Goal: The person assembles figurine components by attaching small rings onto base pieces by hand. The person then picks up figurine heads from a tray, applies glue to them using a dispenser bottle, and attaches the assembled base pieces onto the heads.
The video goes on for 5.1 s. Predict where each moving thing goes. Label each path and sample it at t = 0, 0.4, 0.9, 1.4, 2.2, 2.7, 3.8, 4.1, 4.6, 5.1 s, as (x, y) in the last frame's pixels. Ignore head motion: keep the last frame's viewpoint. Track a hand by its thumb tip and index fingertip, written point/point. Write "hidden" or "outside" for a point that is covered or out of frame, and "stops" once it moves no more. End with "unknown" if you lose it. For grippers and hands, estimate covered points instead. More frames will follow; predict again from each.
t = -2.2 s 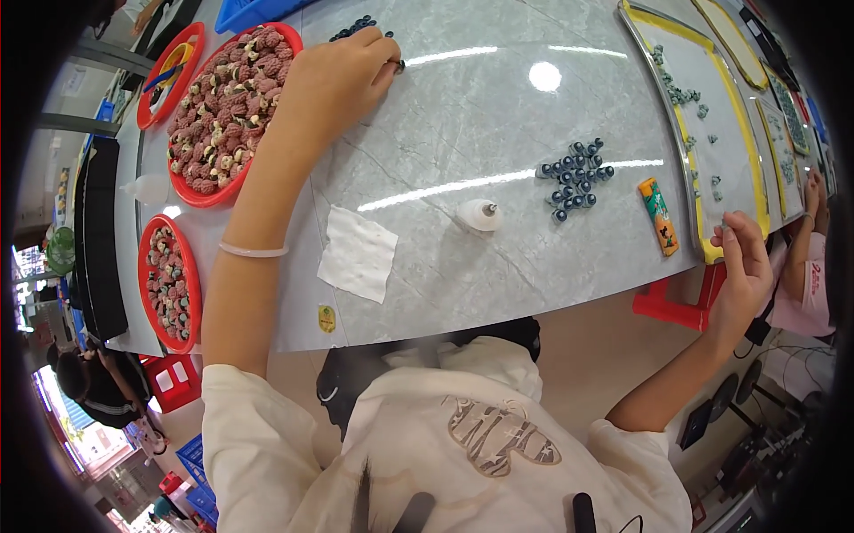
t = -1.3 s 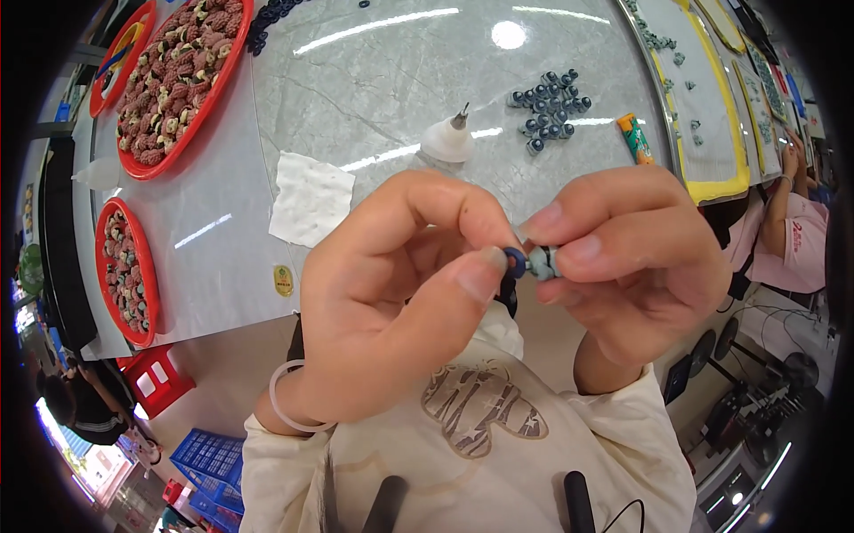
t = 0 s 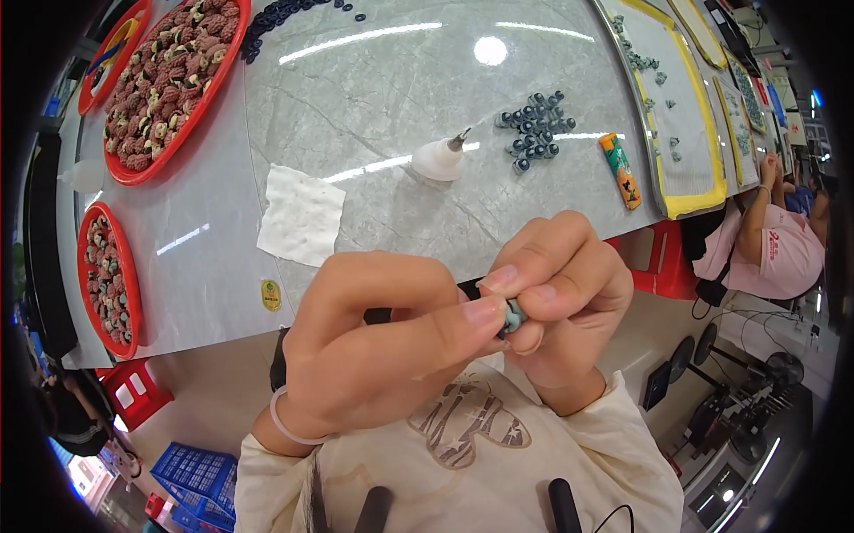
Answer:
dark blue ring: (504, 324) (513, 324) (506, 289) (594, 206) hidden hidden hidden hidden hidden hidden
gray-green figurine base: (514, 316) (519, 315) (513, 280) (598, 201) hidden hidden hidden hidden hidden hidden
gray-green figurine base: hidden hidden hidden hidden hidden hidden hidden (678, 187) (685, 203) (676, 215)
left hand: (488, 322)/(507, 299) (493, 326)/(505, 310) (485, 307)/(485, 280) (449, 277)/(468, 239) (312, 195)/(329, 173) (302, 173)/(321, 153) (357, 18)/(354, 16) (355, 16)/(350, 14) (361, 10)/(348, 4) (349, 79)/(356, 69)
right hand: (506, 343)/(539, 308) (510, 338)/(536, 312) (521, 308)/(534, 274) (597, 213)/(603, 185) (677, 158)/(678, 135) (675, 171)/(674, 163) (695, 196)/(696, 187) (691, 188)/(691, 175) (697, 208)/(691, 191) (694, 217)/(682, 196)

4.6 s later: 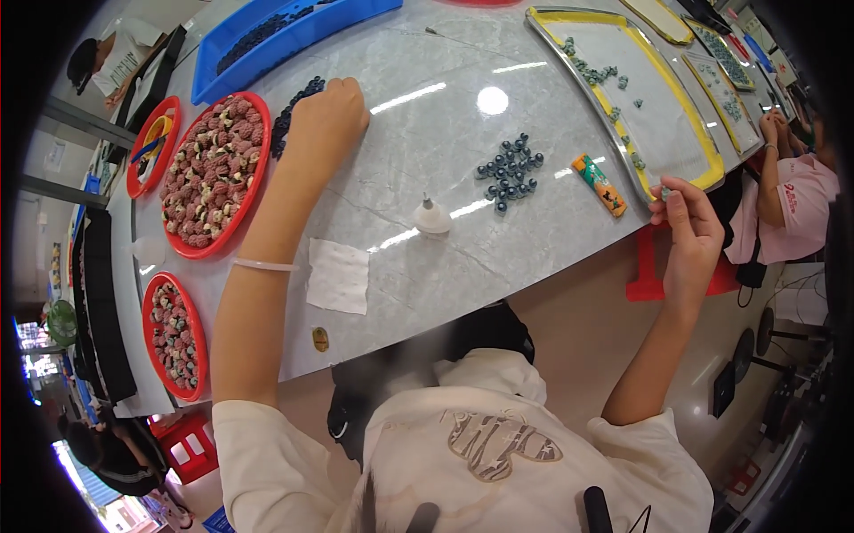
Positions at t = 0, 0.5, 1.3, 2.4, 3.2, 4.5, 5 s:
dark blue ring: hidden (350, 157) (431, 312) (415, 316) (560, 184) hidden hidden
gray-green figurine base: (664, 193) (649, 207) (444, 309) (418, 309) (559, 188) hidden hidden
dark blue ring: hidden hidden hidden hidden hidden (322, 161) (398, 285)
left hand: (355, 105)/(344, 101) (348, 173)/(351, 165) (426, 314)/(414, 297) (419, 327)/(392, 294) (390, 296)/(391, 278) (314, 174)/(312, 163) (387, 294)/(379, 270)
right hand: (676, 193)/(668, 179) (666, 202)/(652, 187) (451, 330)/(462, 292) (432, 313)/(429, 292) (567, 191)/(560, 168) (636, 141)/(635, 134) (625, 158)/(615, 145)

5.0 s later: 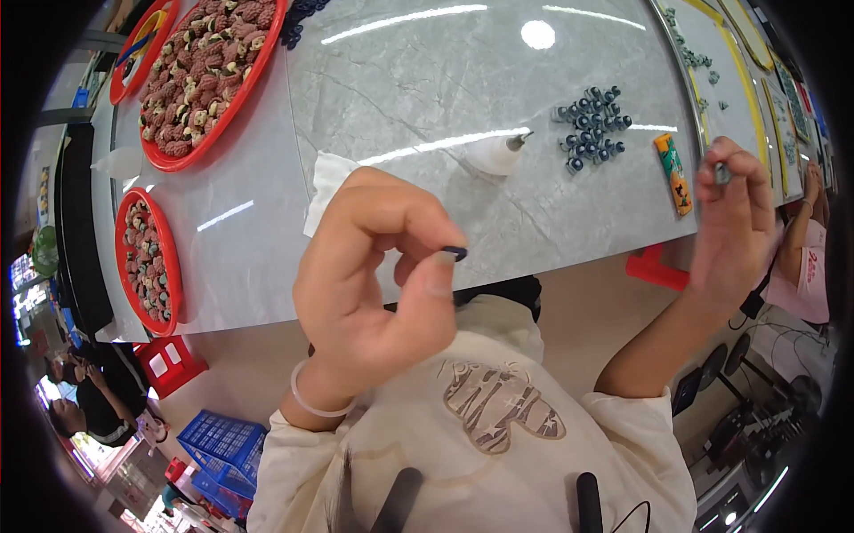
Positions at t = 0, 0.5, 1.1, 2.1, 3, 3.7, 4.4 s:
dark blue ring: (454, 252) (475, 288) (496, 296) (618, 160) stops
gray-green figurine base: (721, 173) (486, 293) (506, 285) (617, 162) stops
dark blue ring: hidden hidden hidden hidden (263, 152) (406, 261) (483, 302)
gray-green figurine base: hidden hidden hidden hidden hidden (674, 239) (499, 297)
left hand: (432, 260)/(431, 228) (451, 281)/(454, 265) (489, 325)/(460, 270) (336, 17)/(337, 19) (271, 150)/(271, 140) (381, 268)/(380, 248) (457, 294)/(456, 284)
right hand: (734, 178)/(727, 157) (509, 311)/(511, 236) (523, 316)/(537, 274) (631, 170)/(636, 147) (713, 151)/(711, 139) (688, 261)/(687, 236) (520, 306)/(523, 267)

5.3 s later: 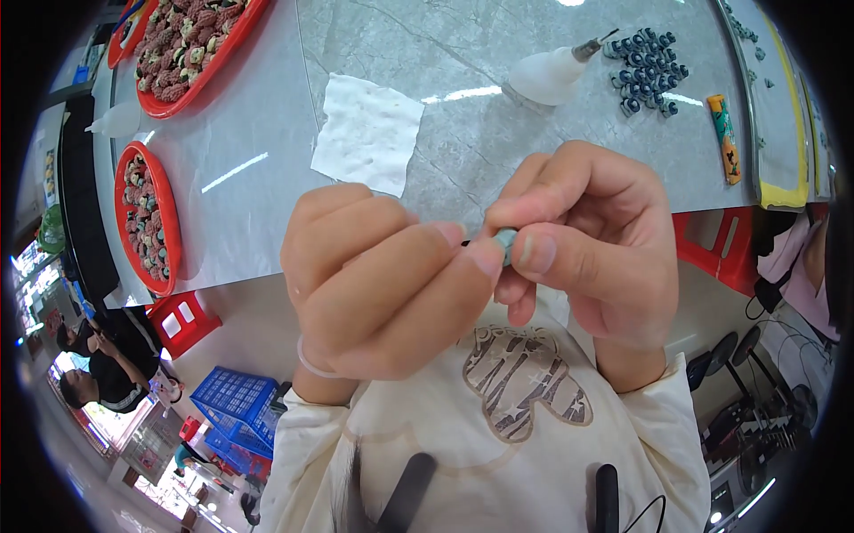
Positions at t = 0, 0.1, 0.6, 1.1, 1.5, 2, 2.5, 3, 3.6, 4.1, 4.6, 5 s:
dark blue ring: (529, 241) (528, 240) (524, 235) (711, 145) (665, 106) (664, 108) (664, 108) (664, 108) (664, 108) (664, 108) (664, 108) hidden
gray-green figurine base: (506, 244) (500, 242) (534, 224) (707, 148) (663, 108) (662, 110) (662, 110) (662, 110) (662, 110) (662, 110) (662, 110) hidden
dark blue ring: hidden hidden hidden hidden hidden hidden outside outside (585, 279) (598, 298) (715, 130) (671, 112)
gray-green figurine base: hidden hidden hidden hidden hidden (763, 144) (785, 196) (796, 208) (603, 277) (612, 291) (709, 134) (669, 114)
left hand: (490, 243)/(479, 262) (488, 242)/(481, 261) (523, 249)/(491, 201) (408, 157)/(406, 98) (444, 171)/(478, 121) outside outside (450, 10)/outside (534, 272)/(565, 245) (579, 326)/(560, 270) (366, 149)/(383, 95) outside
right hand: (531, 244)/(520, 221) (528, 237)/(513, 219) (553, 233)/(552, 189) (713, 158)/(713, 134) (683, 130)/(693, 110) (763, 145)/(762, 134) (792, 198)/(794, 181) (800, 222)/(798, 190) (599, 309)/(637, 250) (583, 325)/(631, 293) (709, 150)/(715, 122) (676, 132)/(682, 103)

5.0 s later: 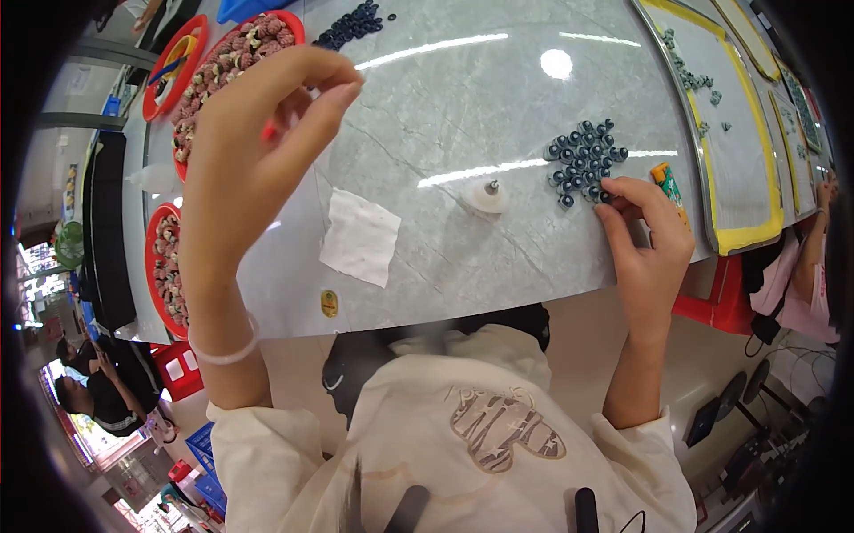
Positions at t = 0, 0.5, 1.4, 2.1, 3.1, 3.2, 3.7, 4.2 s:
dark blue ring: hidden (391, 15) (376, 287) (502, 326) (484, 319) (482, 317) (485, 345) (645, 268)
gray-green figurine base: hidden hidden hidden (529, 314) (495, 316) (494, 315) (493, 341) (639, 266)
left hand: (338, 89)/(338, 76) (387, 10)/(379, 7) (358, 295)/(362, 282) (482, 334)/(486, 313) (466, 302)/(476, 299) (466, 305)/(470, 301) (483, 338)/(482, 334) (439, 315)/(435, 301)
right hand: (615, 210)/(617, 184) (692, 220)/(693, 205) (707, 144)/(704, 131) (543, 330)/(552, 281) (488, 353)/(517, 304) (485, 357)/(518, 305) (496, 376)/(510, 328) (648, 293)/(647, 255)

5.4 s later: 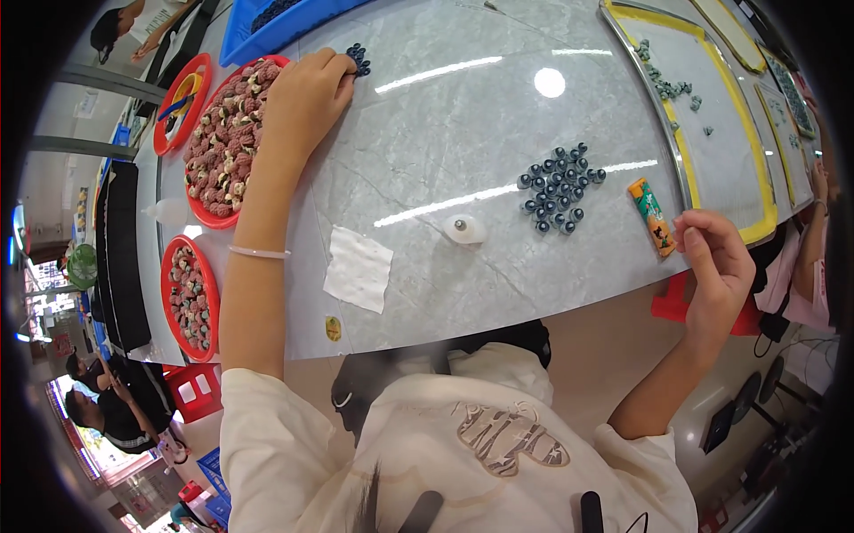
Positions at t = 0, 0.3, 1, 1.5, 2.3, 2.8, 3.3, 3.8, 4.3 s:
dark blue ring: hidden (319, 86) (436, 307) (460, 346) (459, 356) (543, 300) (586, 209) hidden hidden
gray-green figurine base: hidden hidden hidden (484, 343) (473, 352) (548, 299) (584, 212) hidden hidden
left hand: (351, 76)/(349, 69) (335, 81)/(336, 74) (424, 311)/(419, 288) (452, 348)/(446, 328) (462, 377)/(440, 347) (449, 375)/(415, 311) (307, 138)/(312, 131) (352, 73)/(348, 69) (341, 80)/(333, 73)
right hand: (692, 233)/(690, 219) (724, 152)/(719, 139) (674, 222)/(668, 204) (514, 362)/(506, 343) (477, 376)/(496, 340) (556, 320)/(554, 281) (599, 222)/(597, 204) (681, 213)/(678, 202) (683, 127)/(680, 115)

